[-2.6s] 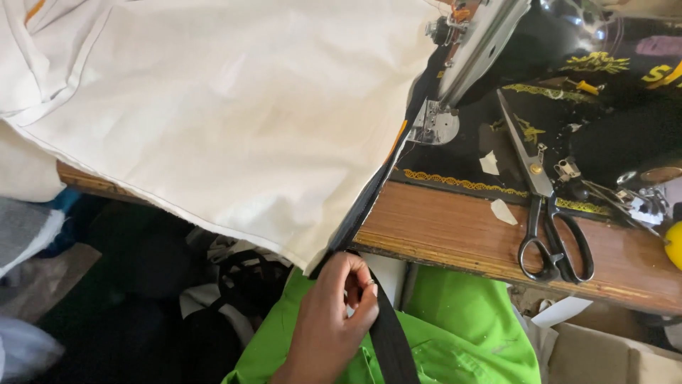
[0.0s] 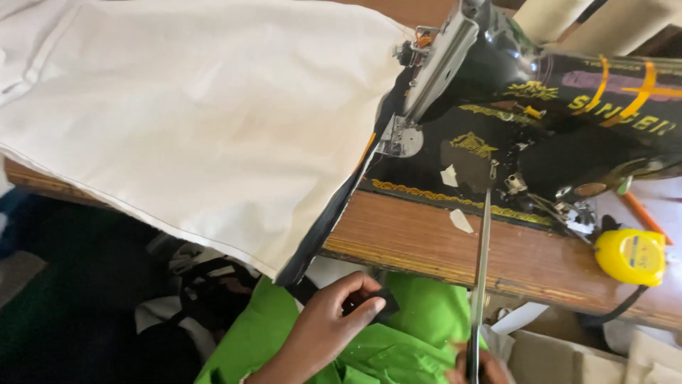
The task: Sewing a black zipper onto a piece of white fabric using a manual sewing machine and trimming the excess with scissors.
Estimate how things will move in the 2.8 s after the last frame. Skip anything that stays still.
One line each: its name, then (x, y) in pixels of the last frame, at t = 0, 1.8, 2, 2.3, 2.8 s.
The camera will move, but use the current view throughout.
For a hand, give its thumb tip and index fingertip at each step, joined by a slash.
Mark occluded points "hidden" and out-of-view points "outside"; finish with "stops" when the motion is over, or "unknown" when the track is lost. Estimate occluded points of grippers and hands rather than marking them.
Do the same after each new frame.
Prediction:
black-handled scissors: (480, 293) (503, 197) stops
white fabric garment with black edging: (208, 126) (208, 126) (212, 122) (211, 122) (187, 125)
long black zipper strip: (375, 304) (327, 354) stops
left hand: (382, 300)/(380, 301) (368, 316)/(379, 295) (312, 276)/(324, 277) (261, 277)/(260, 272) (104, 297)/(80, 270)

